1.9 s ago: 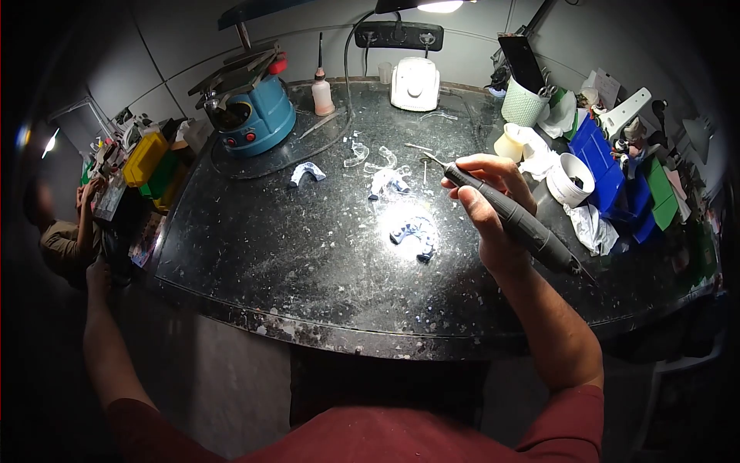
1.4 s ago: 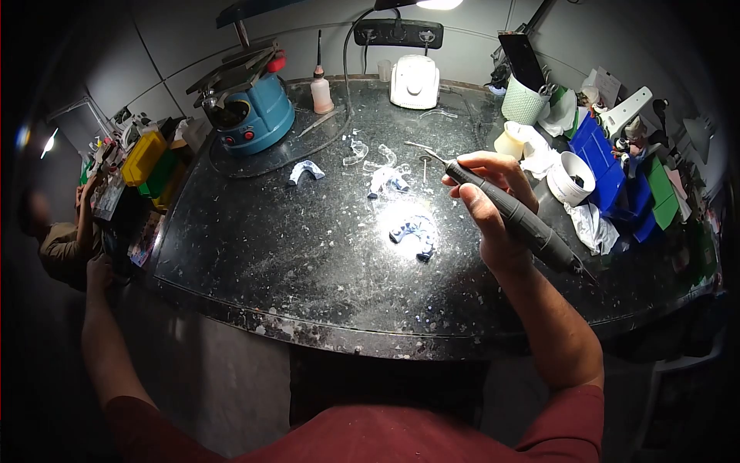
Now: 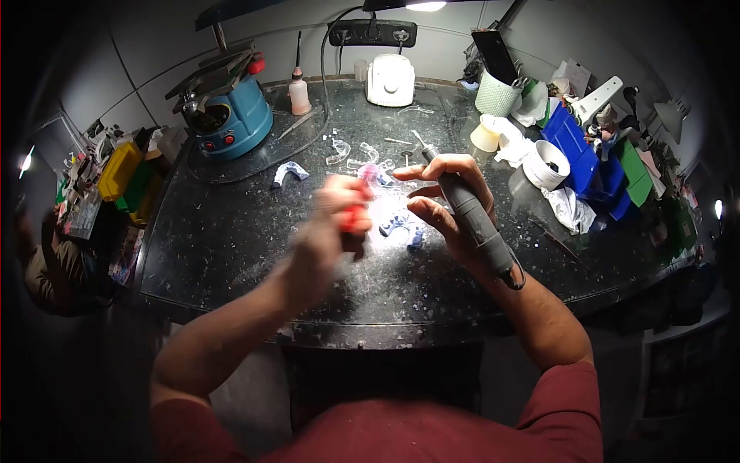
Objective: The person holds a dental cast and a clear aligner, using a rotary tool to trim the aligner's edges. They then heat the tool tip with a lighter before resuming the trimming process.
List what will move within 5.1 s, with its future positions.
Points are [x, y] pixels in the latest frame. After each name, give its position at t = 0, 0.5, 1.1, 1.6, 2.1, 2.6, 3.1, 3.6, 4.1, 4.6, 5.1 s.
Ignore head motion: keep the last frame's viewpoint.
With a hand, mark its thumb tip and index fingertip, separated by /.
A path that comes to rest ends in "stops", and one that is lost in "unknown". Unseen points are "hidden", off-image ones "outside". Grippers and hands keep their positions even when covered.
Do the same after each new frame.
gray rotary tool handpiece: [472, 215] [503, 205] [404, 173] [412, 198] [405, 198] [402, 198] [406, 196] stops
red lighter: [357, 212] [446, 162] [428, 242] [478, 165] [447, 149] [439, 152] [443, 153] [438, 158] stops
left hand: [341, 189]/[361, 201] [438, 143]/[462, 146] [385, 127]/[410, 132] [401, 152]/[423, 163] [402, 155]/[417, 169] stops
right hand: [409, 205]/[428, 173] [453, 168]/[461, 145] [429, 258]/[431, 193] [485, 176]/[478, 155] [442, 132]/[426, 118] [434, 137]/[423, 122] [440, 133]/[423, 123] [433, 137]/[427, 130] stops

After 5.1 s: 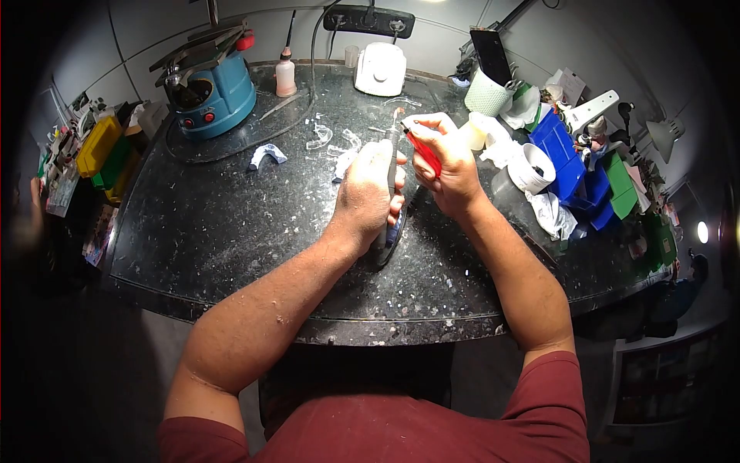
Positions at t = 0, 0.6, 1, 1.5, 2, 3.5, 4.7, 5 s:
gray rotary tool handpiece: [390, 189] [390, 189] [391, 189] [386, 233] [410, 161] [444, 197] [496, 175] [495, 177]
red lighter: [423, 150] [423, 150] [422, 149] [287, 163] [180, 226] stops
clear dental aligner: [345, 163] [345, 163] [345, 163] [345, 163] [345, 163] [374, 164] [374, 148] [377, 151]
right hand: [420, 127]/[414, 121] [421, 125]/[413, 120] [420, 126]/[413, 120] [293, 174]/[288, 165] [270, 292]/[306, 315] [404, 181]/[417, 165] [449, 156]/[443, 144] [451, 159]/[442, 149]

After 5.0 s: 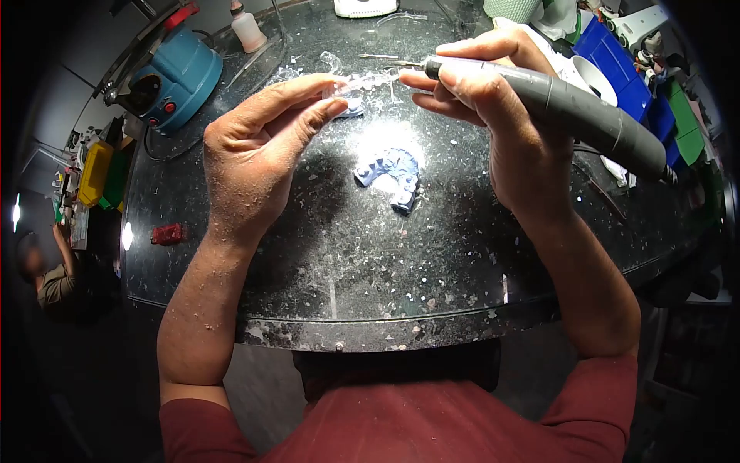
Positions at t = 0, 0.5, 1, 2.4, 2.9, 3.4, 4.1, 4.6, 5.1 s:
gray rotary tool handpiece: [557, 103] [554, 116] [548, 118] [540, 118] [536, 120] [532, 120] [534, 92] hidden hidden
clear dental aligner: [365, 83] [364, 85] [365, 87] [369, 91] [369, 94] [368, 97] [389, 101] [369, 91] [370, 94]
left hand: [329, 115]/[334, 84] [331, 119]/[335, 88] [332, 124]/[338, 92] [335, 129]/[348, 95] unknown
right hand: [469, 73]/[451, 59] [458, 88]/[454, 63] [433, 95]/[440, 64] [423, 118]/[433, 73] [417, 122]/[427, 77] [411, 126]/[419, 78] [429, 101]/[422, 56] unknown

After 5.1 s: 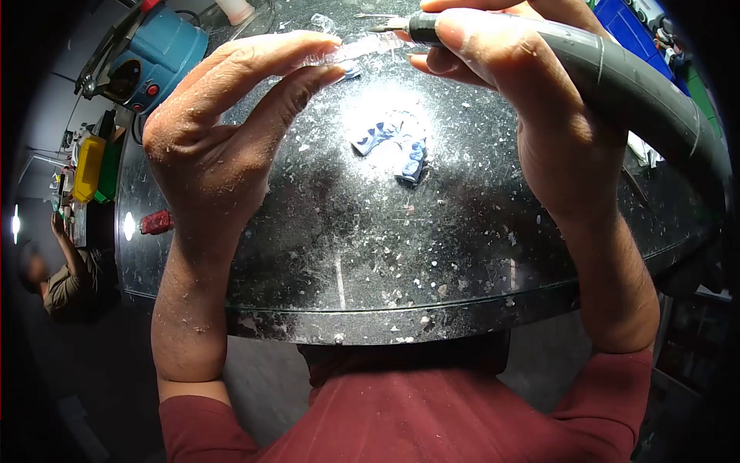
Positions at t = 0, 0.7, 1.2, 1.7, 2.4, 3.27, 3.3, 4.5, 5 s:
gray rotary tool handpiece: hidden hidden hidden [582, 48] [626, 66] [616, 66] [616, 66] [602, 86] [606, 86]
clear dental aligner: [365, 47] [368, 50] [364, 45] [376, 53] [351, 35] [351, 40] [351, 41] [354, 45] [361, 49]
left hand: [309, 84]/[322, 44] [317, 86]/[327, 48] [314, 86]/[327, 42] [328, 100]/[333, 50] [293, 77]/[304, 36] [302, 79]/[311, 41] [302, 80]/[311, 42] [307, 75]/[326, 32] unknown

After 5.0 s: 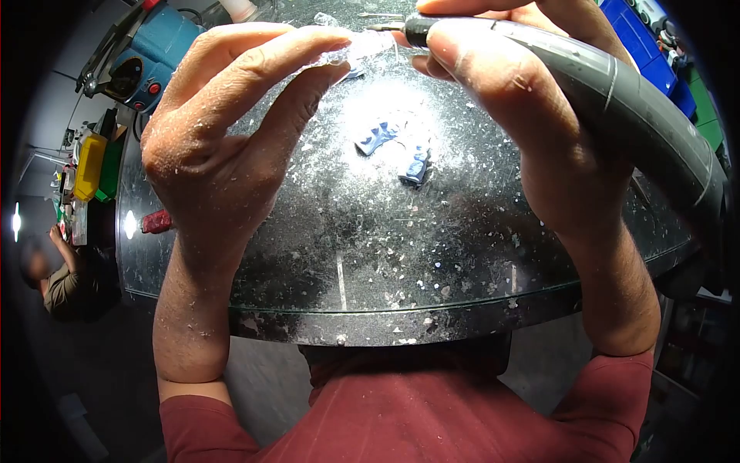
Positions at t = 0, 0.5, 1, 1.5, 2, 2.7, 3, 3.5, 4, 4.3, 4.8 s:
gray rotary tool handpiece: [613, 88] [599, 100] [623, 67] [629, 80] [624, 83] [618, 80] [623, 85] [621, 89] [600, 88] [596, 88] [613, 90]
clear dental aligner: [367, 47] [375, 51] [383, 45] [353, 28] [359, 31] [359, 34] [366, 36] [366, 39] [363, 42] [364, 46] [369, 42]
right hand: [410, 51]/[429, 26] [414, 54]/[422, 15] outside outside [473, 52]/outside [434, 63]/outside [469, 63]/outside [445, 57]/[461, 5] [426, 70]/[463, 1] [412, 82]/[448, 11] [426, 58]/outside

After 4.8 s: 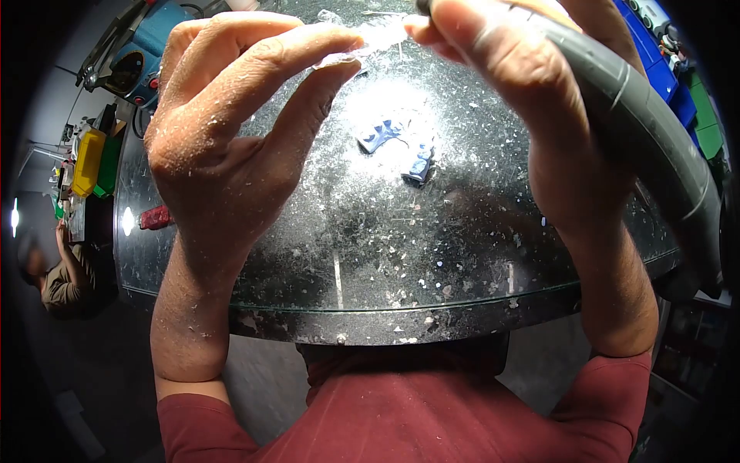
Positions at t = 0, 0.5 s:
gray rotary tool handpiece: [619, 93] [608, 55]
clear dental aligner: [375, 38] [395, 61]
left hand: [338, 77]/[367, 42] [339, 96]/[342, 50]
right hand: [437, 54]/outside outside

